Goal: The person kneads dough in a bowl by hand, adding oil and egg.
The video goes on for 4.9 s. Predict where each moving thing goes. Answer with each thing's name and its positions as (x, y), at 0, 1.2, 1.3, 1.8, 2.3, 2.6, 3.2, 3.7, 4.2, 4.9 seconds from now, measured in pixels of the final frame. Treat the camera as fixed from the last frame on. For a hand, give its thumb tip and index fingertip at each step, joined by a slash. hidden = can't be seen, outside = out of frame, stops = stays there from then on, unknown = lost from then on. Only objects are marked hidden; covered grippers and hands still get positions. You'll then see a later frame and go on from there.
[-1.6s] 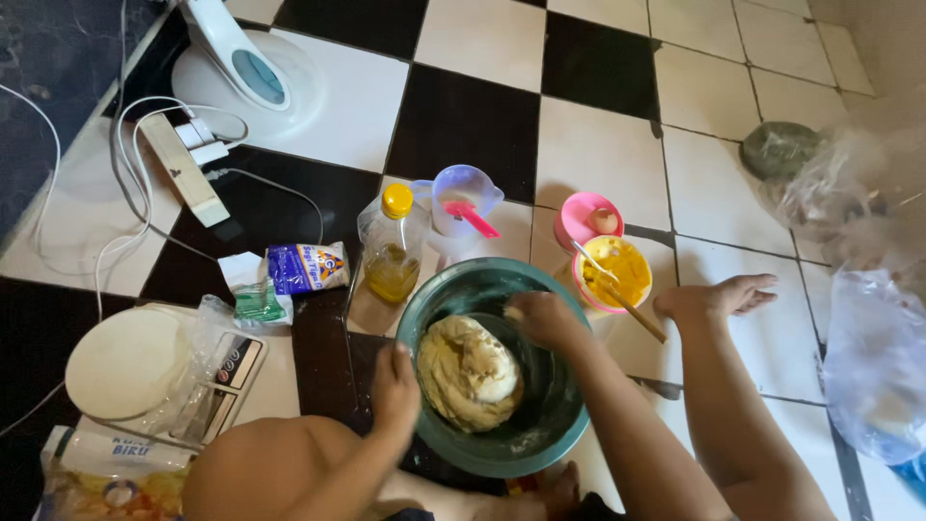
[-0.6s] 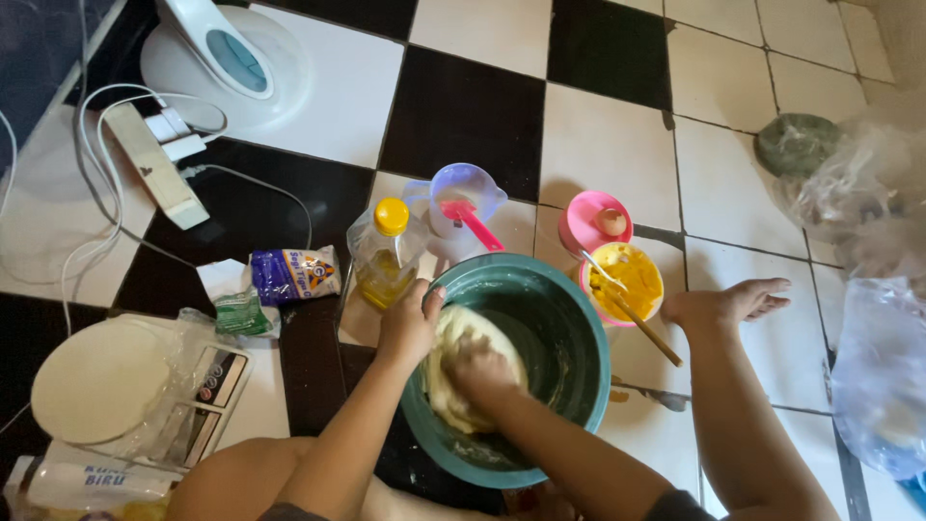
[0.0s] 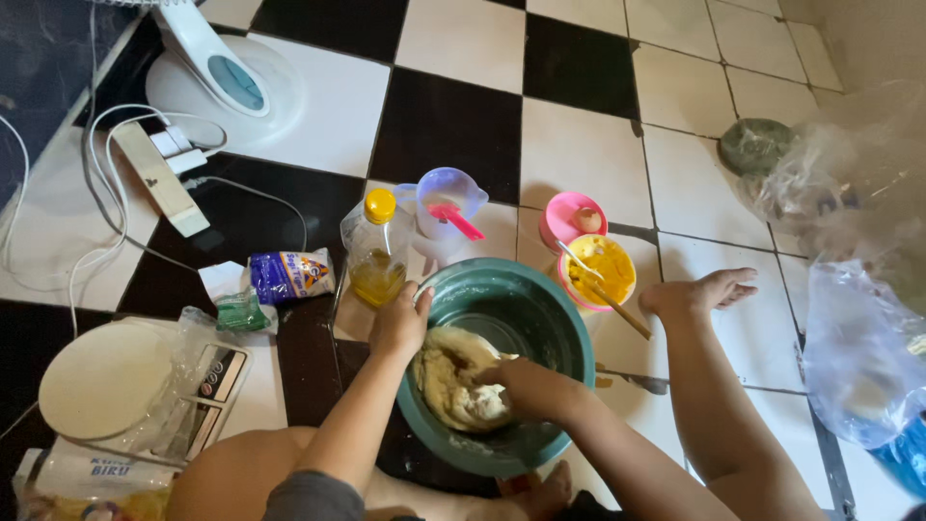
left hand: (433, 291)/(417, 287) (445, 280)/(433, 273) (446, 281)/(433, 269) (416, 293)/(405, 291) (396, 322)/(390, 322) (426, 281)/(413, 280) (439, 281)/(428, 295) (419, 291)/(409, 296) (392, 337)/(391, 334) (428, 273)/(420, 273)
right hand: (496, 397)/(472, 384) (440, 421)/(445, 396) (442, 393)/(424, 380) (439, 404)/(437, 368) (477, 312)/(468, 306) (418, 349)/(424, 321) (427, 398)/(431, 385) (443, 355)/(442, 334) (484, 307)/(481, 297) (501, 412)/(473, 404)

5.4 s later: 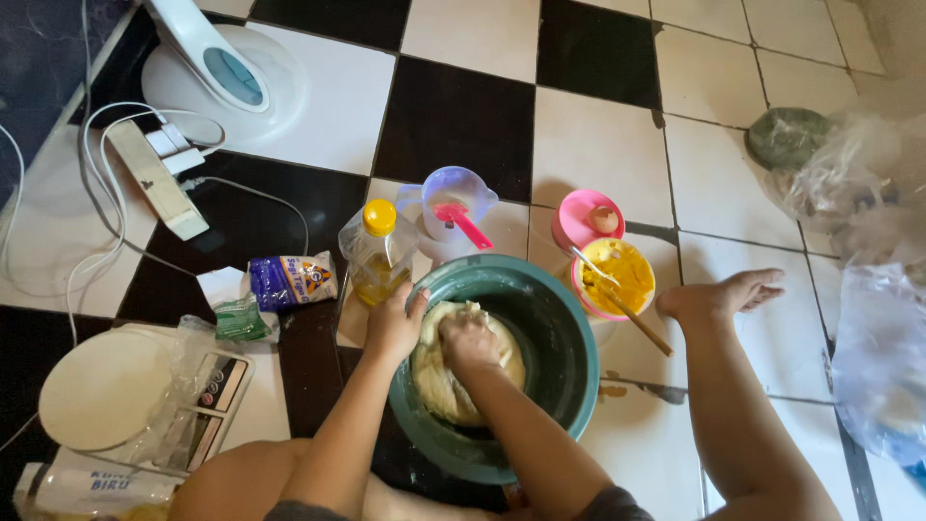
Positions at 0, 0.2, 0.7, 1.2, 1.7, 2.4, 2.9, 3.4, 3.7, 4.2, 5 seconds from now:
green plastic mixing bowl: (493, 368) (492, 363) (493, 369) (502, 368) (498, 367) (499, 376) (509, 357) (513, 367) (509, 366) (509, 354) (503, 360)
pale yellow dough: (466, 366) (465, 373) (471, 380) (475, 396) (473, 367) (477, 398) (487, 367) (488, 392) (481, 367) (483, 379) (481, 363)
left hand: (424, 291)/(415, 291) (424, 289)/(410, 283) (402, 340)/(393, 334) (432, 291)/(424, 285) (420, 304)/(412, 303) (413, 337)/(401, 345) (420, 304)/(406, 301) (450, 283)/(444, 274) (437, 293)/(428, 294) (428, 299)/(414, 300) (407, 342)/(402, 341)
right hand: (439, 340)/(446, 335) (453, 374)/(446, 356) (476, 313)/(478, 302) (502, 424)/(485, 410) (457, 354)/(455, 315) (508, 389)/(489, 367) (433, 344)/(438, 330) (468, 407)/(479, 381) (460, 334)/(461, 323) (479, 403)/(463, 376) (449, 332)/(443, 316)

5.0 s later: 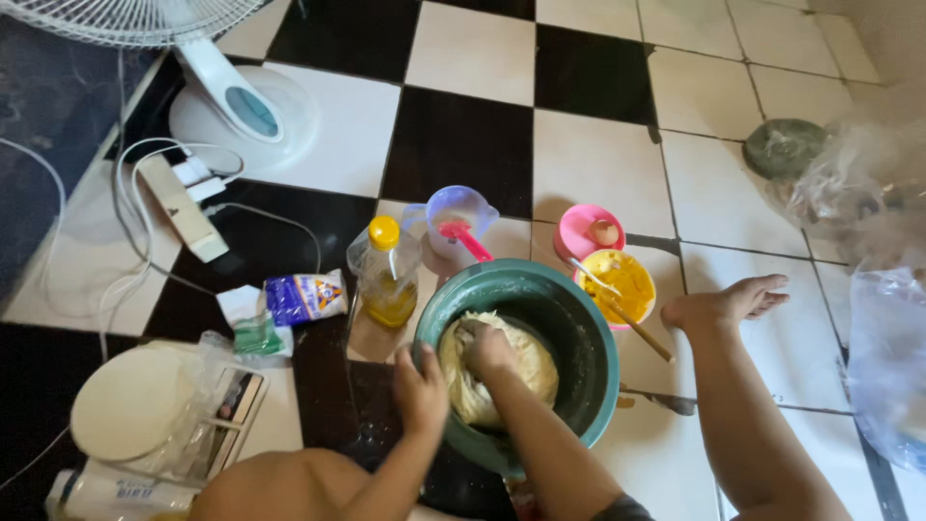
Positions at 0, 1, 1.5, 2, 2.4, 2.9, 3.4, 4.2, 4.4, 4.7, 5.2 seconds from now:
green plastic mixing bowl: (517, 366) (535, 373) (539, 375) (532, 363) (527, 370) (529, 364) (524, 371) (526, 366) (524, 365) (519, 366) (522, 358)
pale yellow dough: (496, 370) (495, 378) (521, 401) (508, 367) (496, 393) (496, 380) (514, 398) (497, 384) (499, 391) (496, 377) (498, 361)
left hand: (424, 347)/(419, 346) (466, 300)/(456, 291) (465, 316)/(465, 288) (442, 343)/(433, 311) (448, 324)/(445, 294) (442, 331)/(429, 311) (449, 317)/(444, 291) (440, 325)/(436, 299) (440, 323)/(438, 295) (436, 352)/(416, 336) (441, 344)/(430, 316)
right hand: (465, 338)/(458, 324) (475, 337)/(481, 329) (544, 421)/(525, 414) (470, 349)/(481, 322) (523, 411)/(501, 384) (453, 353)/(460, 324) (536, 409)/(496, 380) (487, 381)/(476, 360) (536, 394)/(514, 387) (487, 382)/(474, 383) (480, 371)/(464, 353)

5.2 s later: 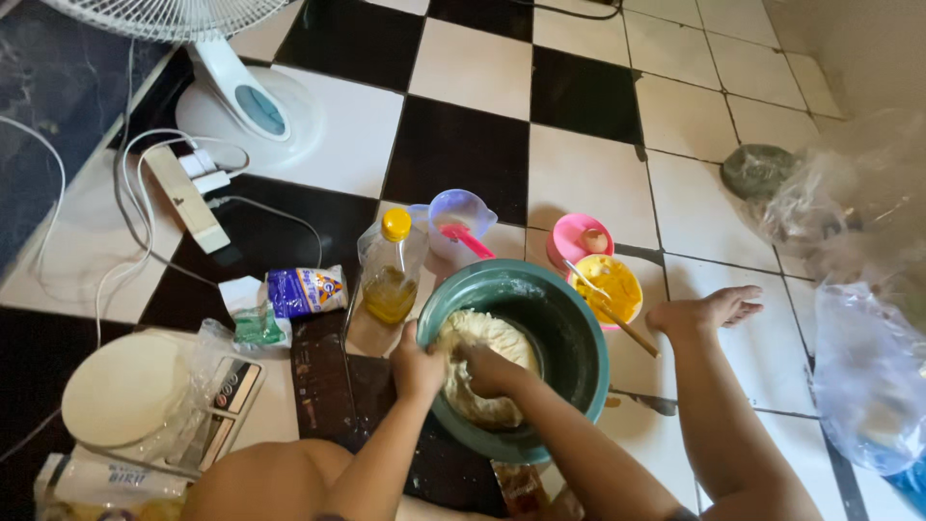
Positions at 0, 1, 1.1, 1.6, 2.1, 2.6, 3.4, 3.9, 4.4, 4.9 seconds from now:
green plastic mixing bowl: (512, 362) (514, 346) (514, 348) (515, 350) (508, 345) (503, 353) (505, 358) (508, 362) (502, 356) (513, 342)
pale yellow dough: (488, 366) (484, 365) (487, 370) (495, 374) (488, 353) (482, 363) (492, 386) (487, 369) (483, 368) (492, 353)
left hand: (434, 348)/(423, 320) (432, 314)/(427, 281) (432, 316)/(427, 282) (433, 315)/(431, 279) (423, 332)/(412, 297) (422, 347)/(398, 318) (426, 319)/(425, 285) (426, 327)/(422, 291) (425, 320)/(413, 291) (429, 317)/(415, 296)
right hand: (471, 375)/(455, 358) (446, 345)/(452, 333) (461, 373)/(457, 360) (479, 398)/(482, 390) (450, 342)/(450, 337) (486, 309)/(488, 294) (503, 396)/(497, 402) (446, 356)/(451, 351) (481, 398)/(467, 356) (436, 313)/(448, 310)

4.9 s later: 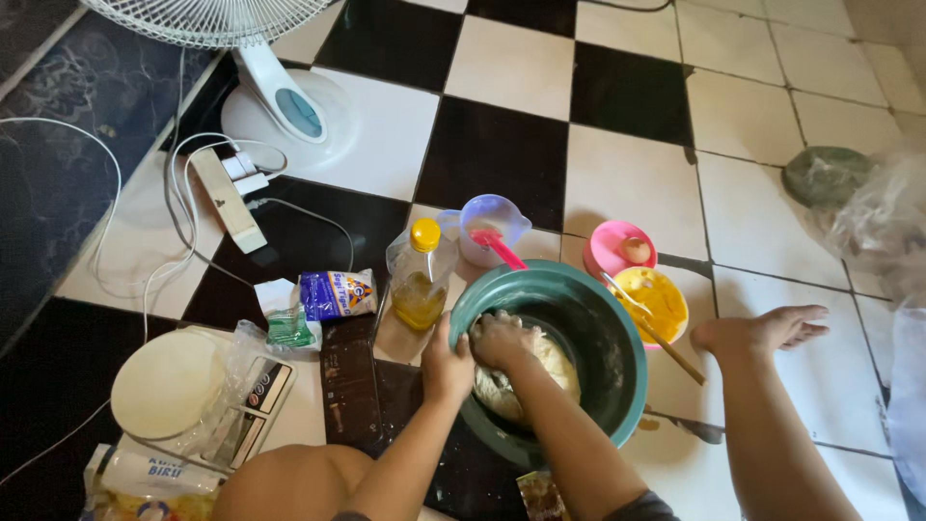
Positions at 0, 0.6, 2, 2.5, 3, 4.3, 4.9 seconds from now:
green plastic mixing bowl: (547, 365) (543, 367) (537, 364) (540, 387) (539, 390) stops
pale yellow dough: (524, 370) (537, 394) (515, 376) (519, 410) (515, 394) (513, 414) (516, 401)
left hand: (461, 334)/(446, 311) (466, 318)/(463, 289) (453, 337)/(437, 320) (479, 311)/(478, 290) (486, 311)/(481, 291) (474, 317)/(468, 299) (476, 320)/(470, 305)
right hand: (467, 328)/(480, 324) (553, 409)/(527, 393) (472, 324)/(477, 317) (520, 422)/(517, 410) (478, 377)/(485, 373) (484, 404)/(489, 400) (476, 393)/(477, 389)

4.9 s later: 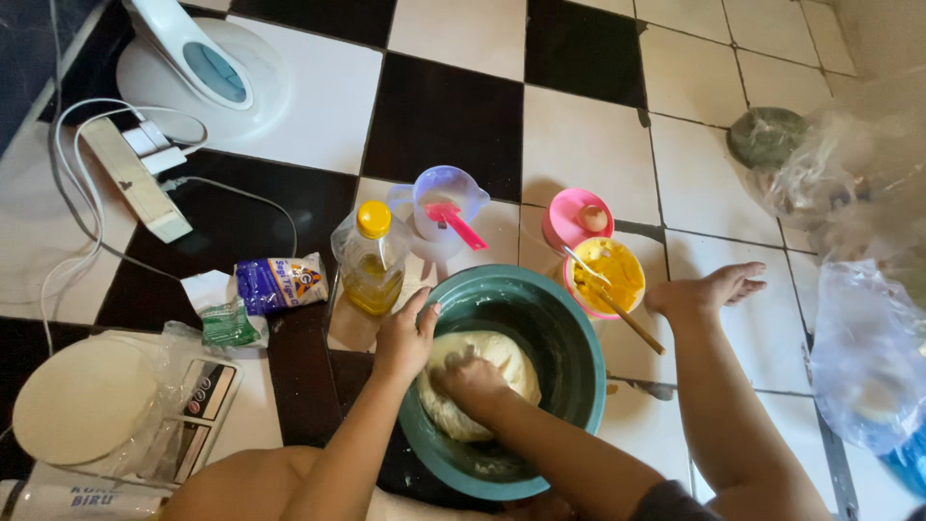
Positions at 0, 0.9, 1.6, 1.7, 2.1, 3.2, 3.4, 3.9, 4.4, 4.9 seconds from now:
green plastic mixing bowl: (502, 382) (499, 381) (493, 382) (493, 382) (492, 385) (491, 373) (489, 375) (488, 381) (490, 368) (481, 382)
pale yellow dough: (479, 384) (469, 375) (482, 403) (481, 405) (469, 386) (466, 376) (462, 393) (476, 397) (471, 364) (458, 389)
left hand: (435, 307)/(427, 291) (413, 317)/(403, 305) (430, 301)/(424, 285) (431, 299)/(424, 286) (420, 310)/(414, 297) (403, 328)/(386, 311) (410, 317)/(400, 290) (416, 315)/(411, 292) (403, 320)/(398, 289) (388, 375)/(369, 364)
right hand: (438, 380)/(440, 376) (456, 305)/(469, 309) (507, 405)/(489, 381) (505, 431)/(499, 414) (439, 388)/(430, 375) (402, 357)/(413, 344) (404, 392)/(411, 374) (459, 427)/(454, 420) (431, 368)/(430, 341) (437, 330)/(450, 327)

